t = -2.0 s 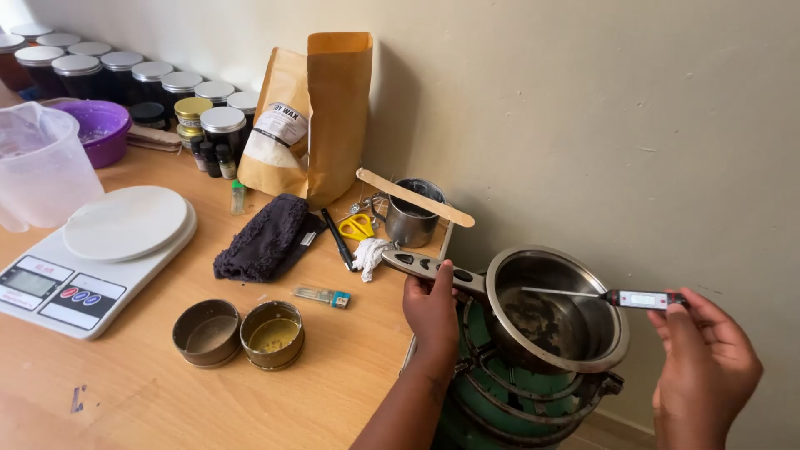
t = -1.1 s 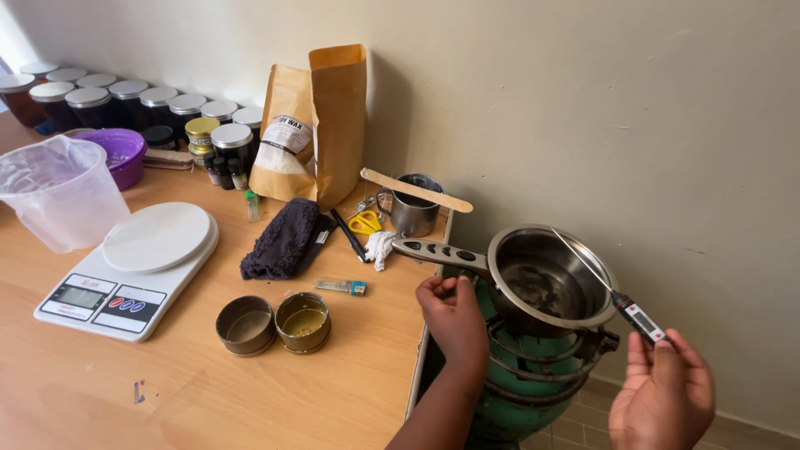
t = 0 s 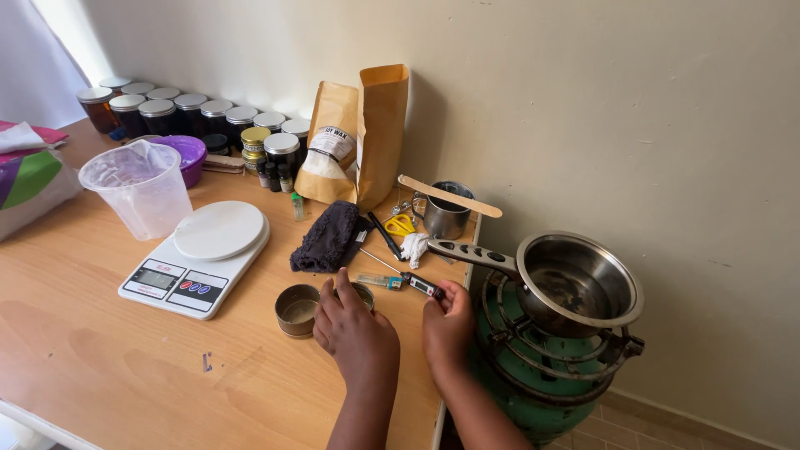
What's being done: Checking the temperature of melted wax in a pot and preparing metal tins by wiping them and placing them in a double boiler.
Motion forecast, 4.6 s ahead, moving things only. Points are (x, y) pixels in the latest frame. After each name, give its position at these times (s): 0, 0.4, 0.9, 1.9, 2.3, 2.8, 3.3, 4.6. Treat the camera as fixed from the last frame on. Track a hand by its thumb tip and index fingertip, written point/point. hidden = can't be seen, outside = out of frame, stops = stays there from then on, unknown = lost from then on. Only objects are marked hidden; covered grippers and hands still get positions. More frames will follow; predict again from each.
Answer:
digital probe thermometer: (418, 284) (409, 267) (421, 267) stops
gold metal tin: (359, 297) (382, 294) (390, 289) (418, 296) (448, 291) (570, 247) (551, 256) (574, 266)
bronze metal tin: (298, 310) (298, 310) (298, 310) (298, 310) (298, 310) (298, 310) (298, 310) (384, 276)
gold tin lid: hidden hidden hidden hidden (417, 306) (430, 303) (427, 301) (383, 312)
left hand: (367, 320)/(341, 274) (408, 299)/(355, 263) (415, 303)/(354, 260) (384, 285)/(409, 279) (395, 281)/(425, 275) (392, 282)/(428, 285) (404, 283)/(418, 286) (401, 300)/(341, 249)
right hand: (433, 301)/(440, 282) (419, 300)/(419, 274) (393, 313)/(412, 269) (399, 309)/(431, 271) (429, 310)/(469, 262) (556, 259)/(571, 229) (537, 271)/(553, 239) (392, 301)/(396, 255)

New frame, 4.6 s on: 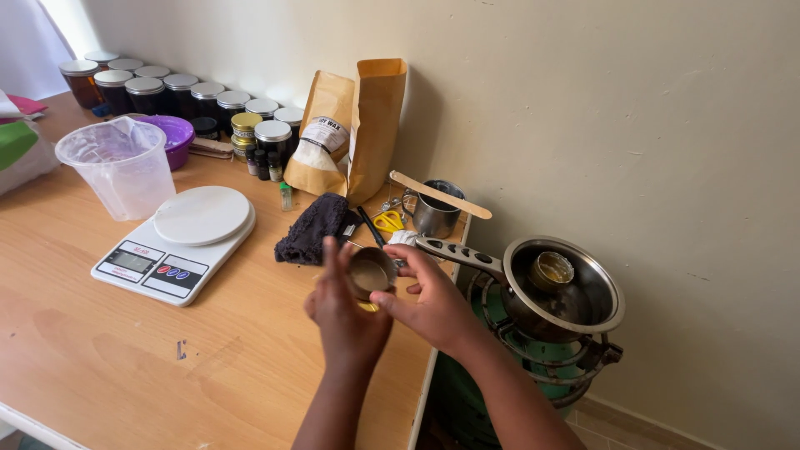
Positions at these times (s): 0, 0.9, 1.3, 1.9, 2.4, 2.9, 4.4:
bronze metal tin: (370, 273) (404, 279) (422, 288) (428, 290) (506, 243) (543, 276) (554, 302)
bronze tin lid: hidden (389, 297) (413, 305) (419, 304) (405, 300) (385, 299) (338, 305)
left hand: (385, 298)/(327, 242) (417, 300)/(386, 265) (439, 320)/(421, 287) (436, 321)/(421, 287) (419, 320)/(397, 280) (390, 325)/(361, 267) (350, 320)/(319, 280)
right hand: (376, 298)/(383, 252) (397, 296)/(412, 245) (418, 299)/(427, 251) (420, 307)/(439, 249) (503, 256)/(532, 205) (537, 292)/(543, 258) (387, 285)/(387, 286)

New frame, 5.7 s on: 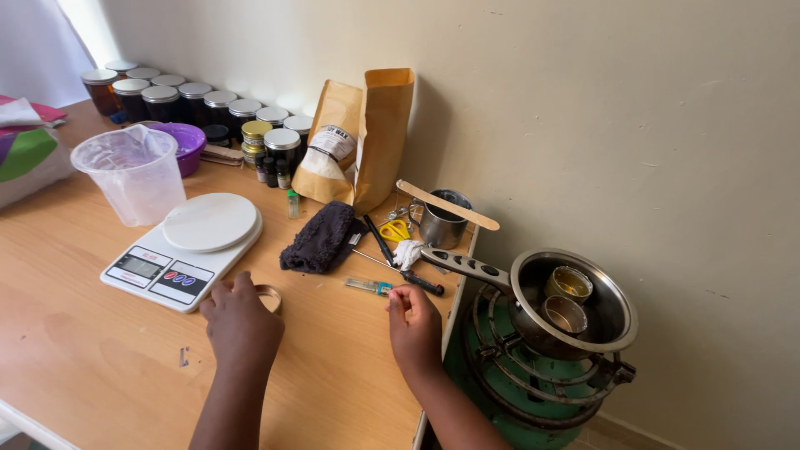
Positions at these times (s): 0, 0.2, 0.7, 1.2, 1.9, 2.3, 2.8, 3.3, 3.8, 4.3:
bronze tin lid: (264, 300) (236, 289) stops
crumpled white tissue: (408, 254) (408, 254) (414, 250) (394, 294) (378, 286) (389, 292) (381, 294) (377, 293) (379, 291) (415, 285)
left hand: (260, 318)/(246, 279) (260, 288)/(255, 252) (402, 255)/(400, 262) (387, 287)/(386, 291) (359, 278)/(361, 282) (373, 280)/(373, 284) (362, 271)/(359, 274) (378, 277)/(367, 278) (378, 287)/(372, 284) (387, 282)/(397, 272)
right hand: (393, 294)/(390, 296) (404, 294)/(394, 289) (419, 291)/(414, 285) (405, 298)/(404, 268) (399, 292)/(394, 278) (389, 296)/(383, 285) (402, 291)/(385, 294) (399, 292)/(384, 288) (397, 296)/(387, 281) (423, 282)/(407, 286)

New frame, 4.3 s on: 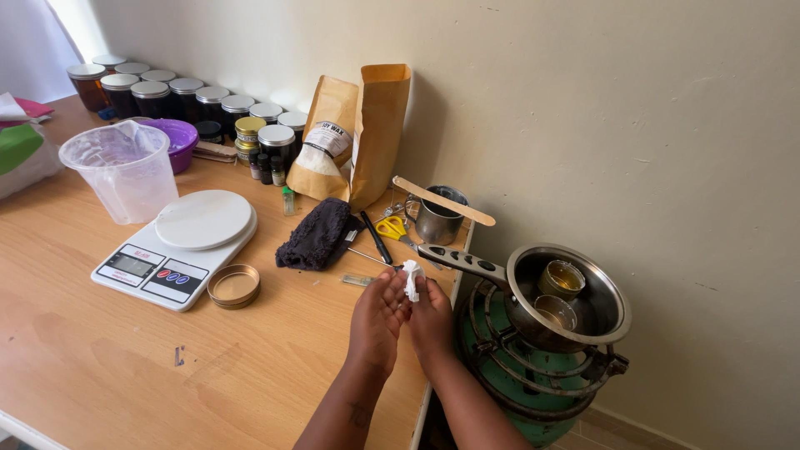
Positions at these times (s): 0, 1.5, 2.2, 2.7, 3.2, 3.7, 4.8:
crumpled white tissue: (411, 280) (393, 294) (390, 298) (405, 267) (402, 277) (397, 283) (397, 283)
left hand: (384, 278)/(393, 268) (384, 297)/(386, 271) (389, 290)/(380, 282) (379, 307)/(375, 249) (370, 240)/(366, 226) (174, 193)/(166, 169) outside
right hand: (420, 277)/(403, 281) (406, 291)/(394, 276) (392, 293)/(395, 287) (409, 298)/(409, 267) (372, 325)/(365, 299) (285, 290)/(282, 281) (289, 309)/(295, 291)

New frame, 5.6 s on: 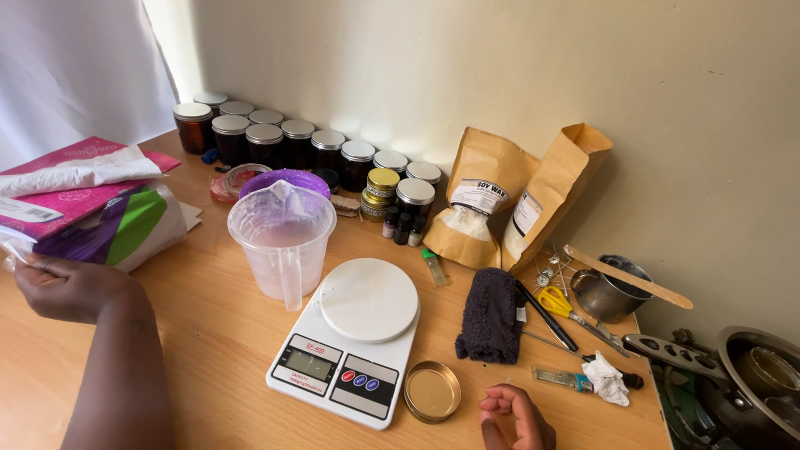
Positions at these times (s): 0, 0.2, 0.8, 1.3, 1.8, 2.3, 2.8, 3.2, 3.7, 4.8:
white paper napkin: (82, 171) (82, 171) (82, 171) (265, 110) (544, 342) (583, 347) (560, 340) (549, 340) (541, 339) (512, 332)
purple and green napkin pack: (106, 231) (111, 228) (149, 235) (149, 235) (149, 235) (149, 235) (149, 235) (149, 235) (143, 227) (108, 222)
pink booklet: (72, 188) (72, 188) (72, 188) (72, 188) (72, 188) (72, 188) (72, 188) (94, 172) (98, 163) (192, 180)
left hand: (24, 261)/(15, 245) (26, 263)/(57, 276) (105, 206)/(70, 160) (269, 169)/(274, 172) (553, 407)/(560, 416) (42, 278)/(52, 273) (104, 240)/(27, 250) (86, 203)/(85, 225) (113, 203)/(94, 199) (61, 270)/(60, 272)
right hand: (485, 414)/(488, 393) (484, 413)/(487, 393) (484, 412)/(485, 394) (485, 410)/(491, 387) (517, 415)/(567, 371) (507, 418)/(564, 362) (500, 416)/(546, 358) (501, 419)/(535, 360) (497, 421)/(528, 366) (490, 415)/(503, 361)

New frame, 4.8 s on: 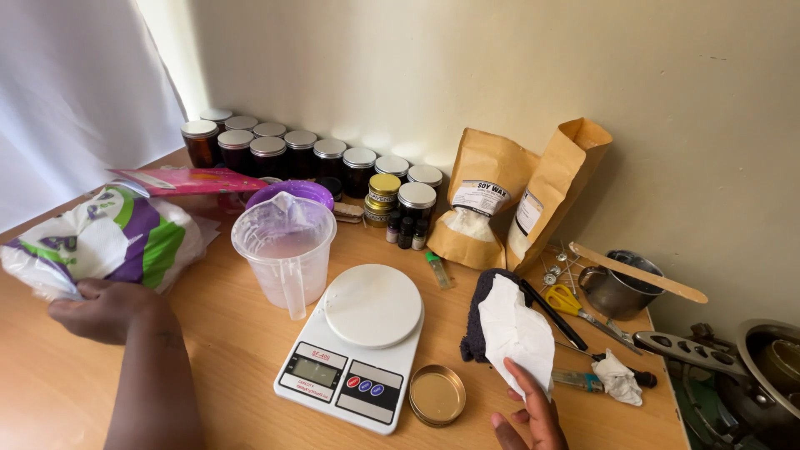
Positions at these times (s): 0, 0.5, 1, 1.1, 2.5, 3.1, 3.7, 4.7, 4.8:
white paper napkin: (516, 335) (512, 332) (514, 339) (517, 341) (694, 372) (698, 449) (653, 442) outside outside
white paper napkin: hidden hidden (169, 268) (170, 265) (523, 394) (677, 446) (637, 439) outside outside
purple and green napkin pack: (110, 244) (127, 287) (204, 295) (204, 295) (215, 315) stops
left hand: (75, 290)/(74, 292) (79, 347)/(81, 356) (200, 281)/(158, 285) (205, 271)/(161, 283) (483, 381)/(509, 377) (607, 395)/(671, 385) (629, 416)/(638, 410) outside/(618, 442) outside/(604, 435)
right hand: (497, 420)/(508, 364) (492, 418)/(502, 361) (495, 421)/(501, 363) (497, 423)/(502, 364) (692, 444)/(694, 430) (744, 426)/(764, 365) (689, 437)/(685, 437) outside/(660, 430) outside/(646, 438)

